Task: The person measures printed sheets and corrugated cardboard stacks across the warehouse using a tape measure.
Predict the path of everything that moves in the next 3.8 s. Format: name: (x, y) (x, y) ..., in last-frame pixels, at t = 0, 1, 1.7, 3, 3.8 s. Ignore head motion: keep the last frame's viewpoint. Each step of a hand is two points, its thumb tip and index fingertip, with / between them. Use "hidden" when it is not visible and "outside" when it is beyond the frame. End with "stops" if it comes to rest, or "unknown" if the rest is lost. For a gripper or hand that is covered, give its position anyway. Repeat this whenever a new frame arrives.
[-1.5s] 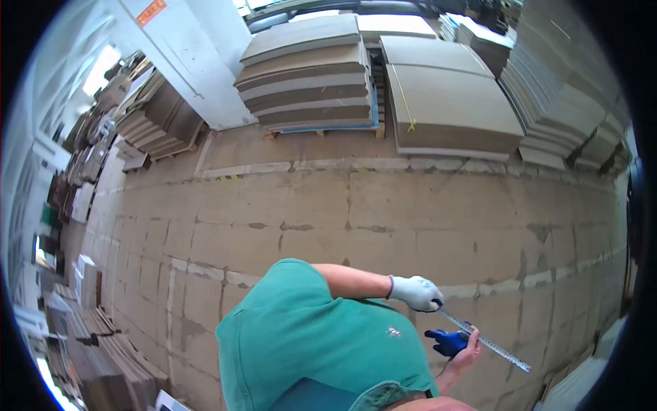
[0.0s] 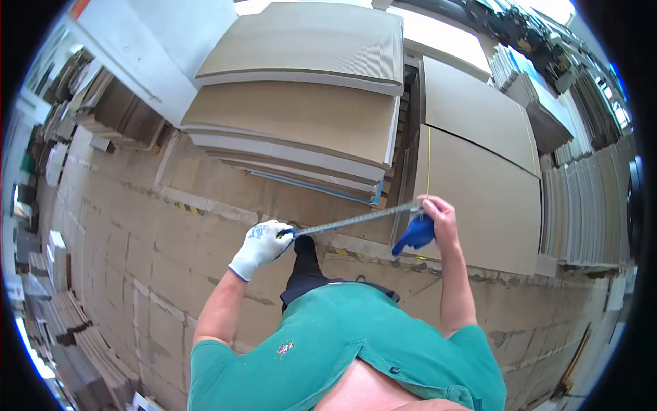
yellow tape measure: (284, 235) (234, 60) (201, 69) (199, 72) (352, 148)
loose blue and white work glove: (416, 233) (392, 106) (423, 121) (421, 117) (346, 173)
left hand: (292, 236)/(292, 229) (237, 55)/(237, 56) (203, 65)/(200, 68) (201, 70)/(198, 72) (349, 146)/(359, 151)
right hand: (426, 201)/(420, 199) (406, 92)/(408, 98) (429, 100)/(432, 108) (426, 97)/(426, 104) (366, 159)/(366, 162)

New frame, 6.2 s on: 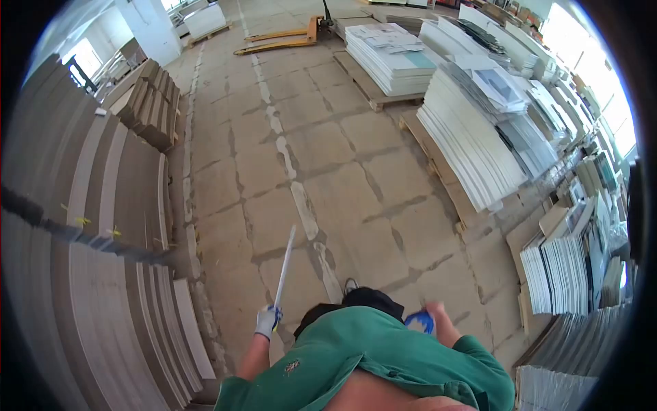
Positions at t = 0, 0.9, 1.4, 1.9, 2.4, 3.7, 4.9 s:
yellow tape measure: (275, 320) (353, 146) (463, 330) outside hidden hidden hidden
loose blue and white work glove: (420, 323) (416, 254) (441, 329) outside outside hidden hidden
left hand: (276, 307)/(280, 308) (358, 150)/(358, 153) (475, 333)/(471, 338) outside unknown
right hand: (424, 307)/(425, 308) (426, 255)/(428, 257) (467, 338)/(464, 334) outside outside unknown

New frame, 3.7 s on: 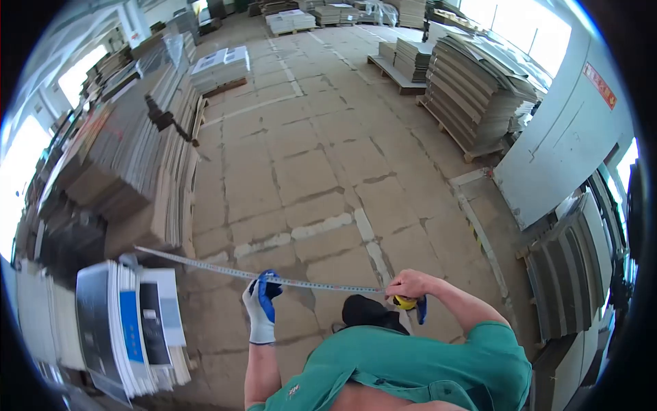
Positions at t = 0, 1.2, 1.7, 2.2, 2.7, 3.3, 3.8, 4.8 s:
yellow tape measure: (404, 301) (223, 68) (195, 63) (179, 68) (174, 72) stops
loose blue and white work glove: (421, 308) (232, 72) (202, 65) (181, 70) stops
left hand: (259, 276)/(268, 273) (183, 76)/(186, 76) (158, 79)/(160, 79) (150, 88)/(145, 90) stops
right hand: (389, 293)/(388, 295) (224, 73)/(225, 77) (195, 66)/(197, 68) (175, 69)/(177, 71) (171, 73)/(172, 74) stops

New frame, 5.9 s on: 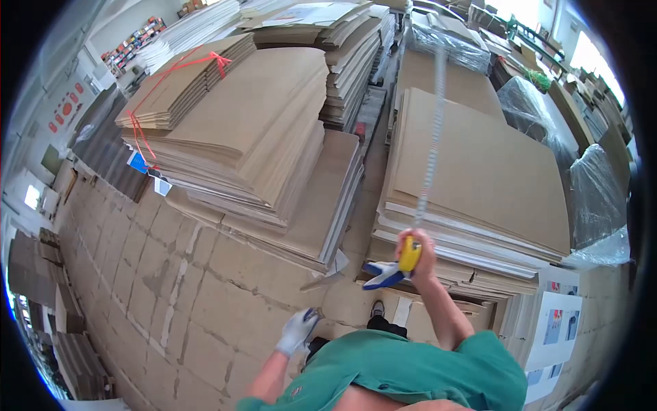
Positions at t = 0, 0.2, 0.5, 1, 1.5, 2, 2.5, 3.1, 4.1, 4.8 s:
yellow tape measure: (410, 254) (284, 308) (195, 343) (124, 314) (91, 304) (81, 284) (75, 271) (72, 257) (64, 238) (57, 221)
loose blue and white work glove: (384, 274) (277, 329) (204, 353) (137, 301) (143, 258) (109, 240) (96, 229) (75, 209) (54, 196) (57, 189)
left hand: (315, 318)/(310, 311) (247, 358)/(249, 355) (152, 340)/(157, 328) (111, 325)/(112, 320) (86, 300)/(88, 297) (89, 292)/(91, 293) (75, 271)/(77, 268) (73, 255)/(74, 254) (64, 238)/(65, 238) (57, 221)/(58, 221)
right hand: (416, 233)/(402, 239) (280, 282)/(273, 290) (181, 332)/(188, 338) (122, 303)/(131, 308) (141, 251)/(143, 255) (108, 234)/(111, 236) (96, 227)/(97, 228) (74, 207)/(75, 207) (54, 192)/(54, 192) (57, 185)/(57, 186)

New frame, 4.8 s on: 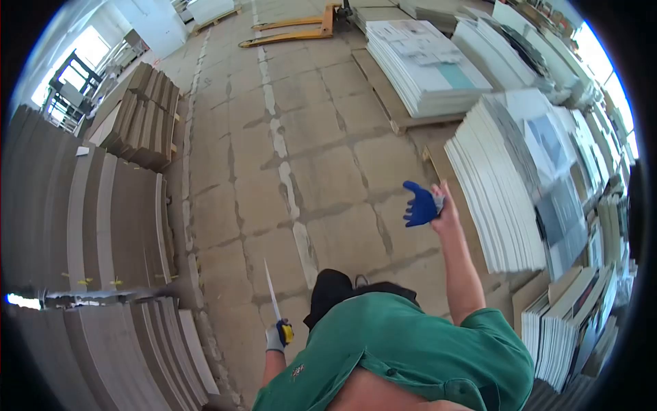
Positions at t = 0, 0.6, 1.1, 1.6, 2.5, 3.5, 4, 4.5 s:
yellow tape measure: (285, 333) (228, 150) (234, 103) (235, 30) (264, 8) outside outside outside
loose blue and white work glove: (422, 204) (341, 54) outside outside outside outside outside outside
left hand: (279, 320)/(285, 321) (227, 140)/(231, 142) (236, 99)/(237, 100) (236, 28)/(238, 29) (266, 7)/(267, 8) outside outside outside
right hand: (448, 184)/(435, 189) (352, 35)/(351, 37) outside outside outside outside outside outside

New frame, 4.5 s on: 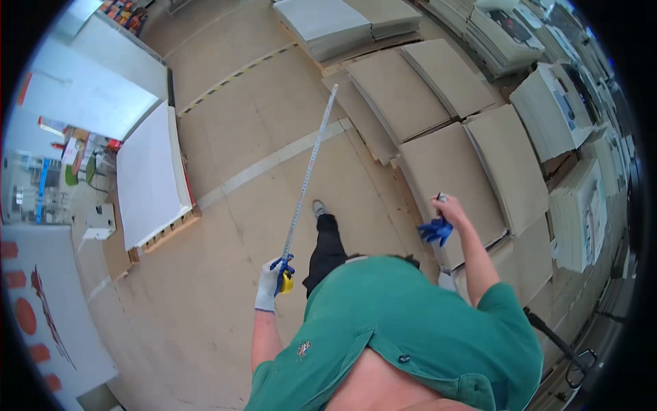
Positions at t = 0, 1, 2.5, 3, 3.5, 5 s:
yellow tape measure: (285, 283) (302, 14) outside outside outside outside
loose blue and white work glove: (436, 230) (402, 36) outside outside outside outside
left hand: (283, 263)/(290, 260) (310, 10)/(313, 13) outside outside outside outside
right hand: (432, 210)/(434, 214) (410, 29)/(410, 33) outside outside outside outside

